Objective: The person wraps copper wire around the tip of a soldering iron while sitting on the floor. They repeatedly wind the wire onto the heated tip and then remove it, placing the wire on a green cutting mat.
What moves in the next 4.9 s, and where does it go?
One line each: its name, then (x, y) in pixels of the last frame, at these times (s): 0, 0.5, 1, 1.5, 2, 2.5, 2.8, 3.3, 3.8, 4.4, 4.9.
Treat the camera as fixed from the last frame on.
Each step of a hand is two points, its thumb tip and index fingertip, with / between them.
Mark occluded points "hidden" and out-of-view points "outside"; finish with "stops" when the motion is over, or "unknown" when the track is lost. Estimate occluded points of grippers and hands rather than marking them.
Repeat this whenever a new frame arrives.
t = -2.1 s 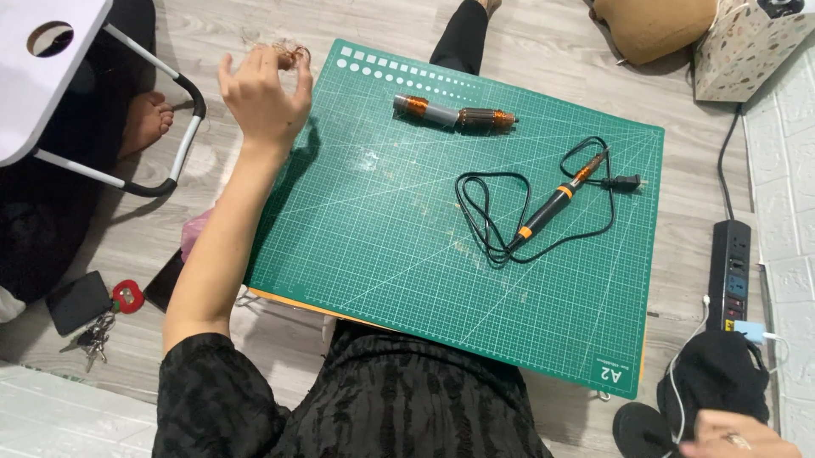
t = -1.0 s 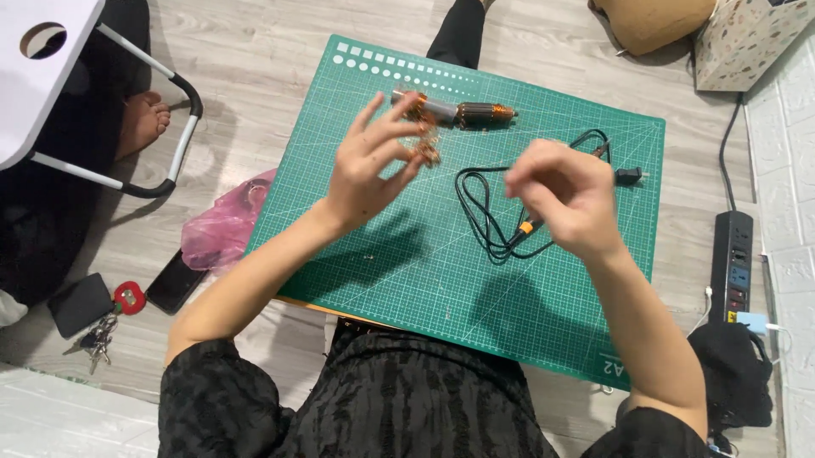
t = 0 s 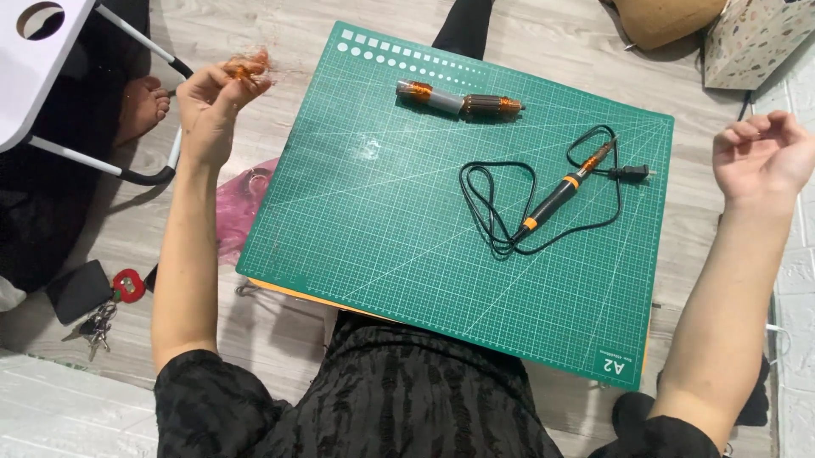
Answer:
tangled bundle of copper wire: (250, 67) (370, 92) (492, 202) (488, 196) (475, 173) (479, 183) (478, 188) (478, 187) (480, 186) (477, 181) (457, 164)
left hand: (246, 86)/(237, 97) (365, 107)/(359, 115) (468, 190)/(468, 197) (468, 181)/(472, 188) (458, 172)/(463, 176) (468, 192)/(468, 187) (467, 191)/(469, 186) (466, 188)/(466, 185) (469, 190)/(471, 187) (472, 198)/(471, 176) (460, 173)/(454, 152)
right hand: (784, 117)/(779, 116) (653, 106)/(728, 60) (481, 197)/(476, 173) (478, 201)/(501, 165) (491, 186)/(491, 183) (487, 190)/(486, 190) (483, 194)/(484, 192) (486, 195)/(488, 191) (484, 192)/(486, 194) (483, 195)/(487, 189) (488, 193)/(476, 185)

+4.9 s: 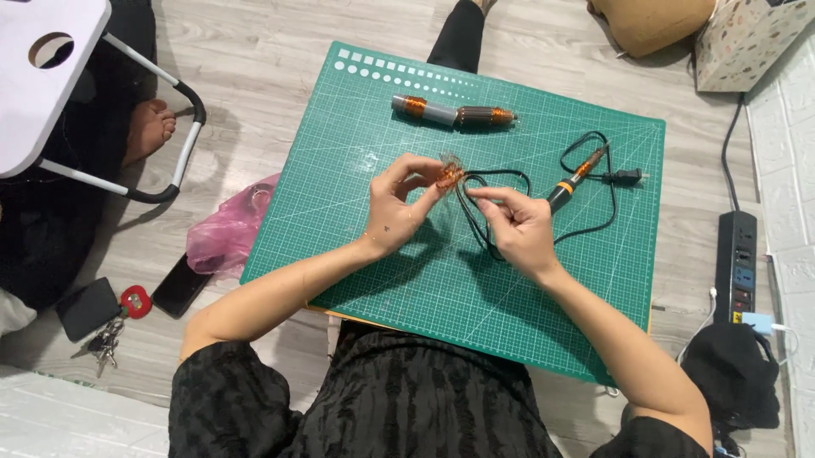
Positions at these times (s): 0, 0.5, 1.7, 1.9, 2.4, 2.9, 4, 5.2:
tangled bundle of copper wire: (450, 176) (464, 185) (470, 191) (469, 190) (470, 190) (460, 194) (469, 198) (480, 208)
left hand: (452, 183)/(446, 165) (467, 198)/(455, 178) (453, 194)/(456, 189) (450, 192)/(454, 190) (457, 199)/(456, 189) (449, 190)/(455, 191) (458, 195)/(455, 196) (450, 182)/(447, 184)
right hand: (480, 202)/(468, 194) (480, 202)/(470, 192) (474, 200)/(478, 192) (477, 199)/(480, 191) (479, 197)/(478, 193) (469, 202)/(471, 197) (474, 205)/(476, 204) (461, 214)/(475, 186)

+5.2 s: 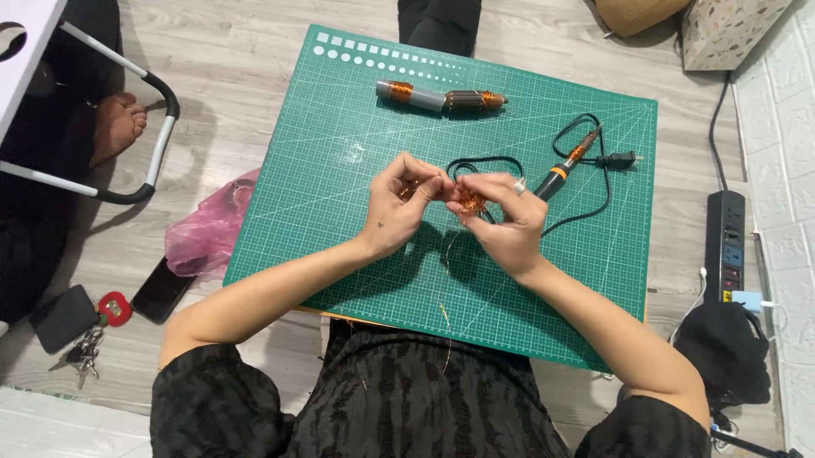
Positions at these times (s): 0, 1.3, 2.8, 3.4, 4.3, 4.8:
tangled bundle of copper wire: (470, 200) (441, 185) (444, 159) (452, 179) (454, 185) (458, 186)
left hand: (438, 173)/(435, 176) (459, 194)/(457, 166) (430, 168)/(417, 152) (424, 175)/(411, 151) (442, 181)/(436, 175) (447, 189)/(438, 178)
right hand: (450, 207)/(464, 177) (478, 177)/(485, 182) (496, 172)/(476, 168) (501, 184)/(482, 183) (487, 181)/(465, 175) (488, 180)/(462, 174)

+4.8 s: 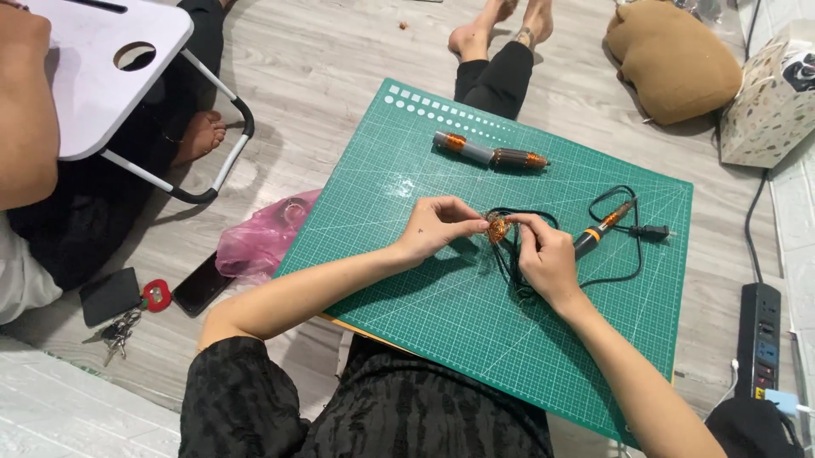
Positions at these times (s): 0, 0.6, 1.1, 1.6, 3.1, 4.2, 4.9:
left hand: (487, 228)/(480, 218) (484, 228)/(477, 219) (484, 225)/(475, 217) (483, 225)/(475, 218) (479, 213)/(471, 210) (485, 224)/(476, 207) (487, 223)/(480, 213)
right hand: (527, 226)/(503, 217) (515, 229)/(503, 220) (513, 228)/(514, 227) (512, 228)/(511, 226) (505, 227)/(507, 225) (507, 227)/(509, 226) (508, 237)/(503, 234)

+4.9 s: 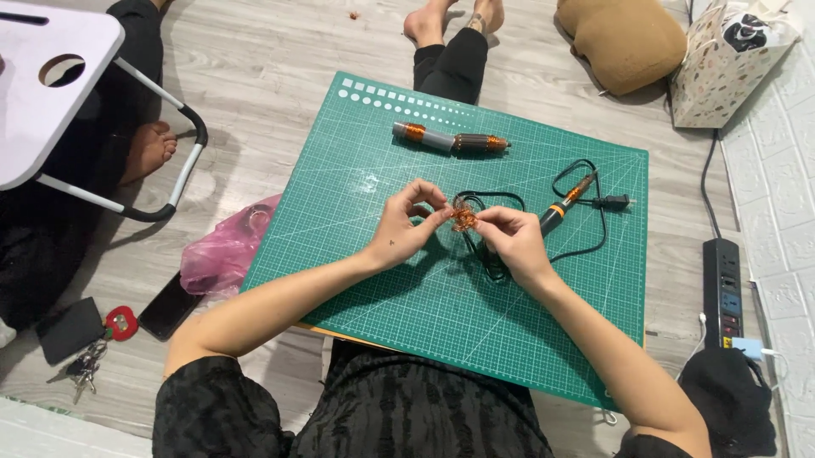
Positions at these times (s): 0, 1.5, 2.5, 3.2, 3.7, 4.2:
tangled bundle of copper wire: (463, 218) (465, 217) (466, 215) (457, 197) (449, 194) (462, 208)
left hand: (453, 210)/(445, 201) (453, 212)/(448, 210) (455, 213)/(448, 198) (436, 191)/(428, 189) (427, 183)/(426, 176) (453, 209)/(445, 199)
right hand: (475, 222)/(469, 220) (467, 225)/(467, 219) (470, 224)/(469, 219) (477, 211)/(479, 206) (482, 204)/(482, 205) (470, 218)/(471, 214)

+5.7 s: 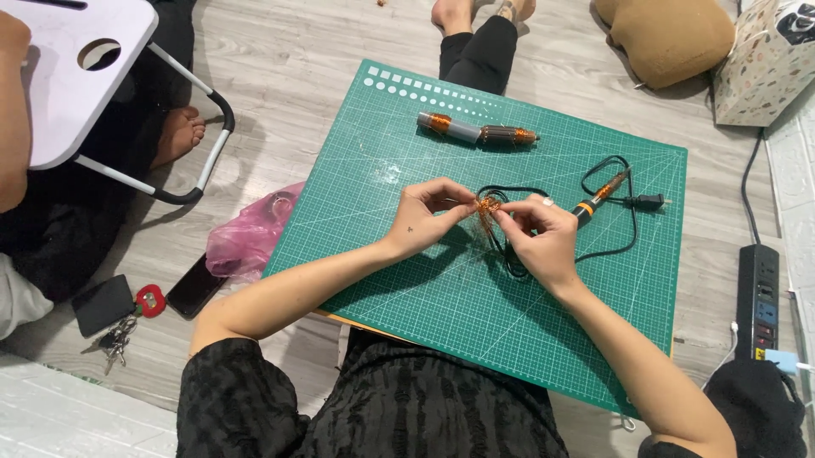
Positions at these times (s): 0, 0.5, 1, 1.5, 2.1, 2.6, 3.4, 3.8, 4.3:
left hand: (473, 208)/(474, 196) (476, 209)/(477, 194) (471, 205)/(472, 193) (483, 212)/(483, 196) (480, 214)/(483, 204) (480, 218)/(483, 212) (476, 215)/(479, 209) (476, 216)/(479, 209) (466, 197)/(462, 191)
right hand: (498, 212)/(499, 206) (499, 207)/(499, 204) (497, 210)/(497, 208) (498, 211)/(498, 208) (495, 220)/(493, 214) (494, 224)/(492, 217) (493, 222)/(489, 212) (486, 226)/(488, 214) (496, 213)/(494, 203)

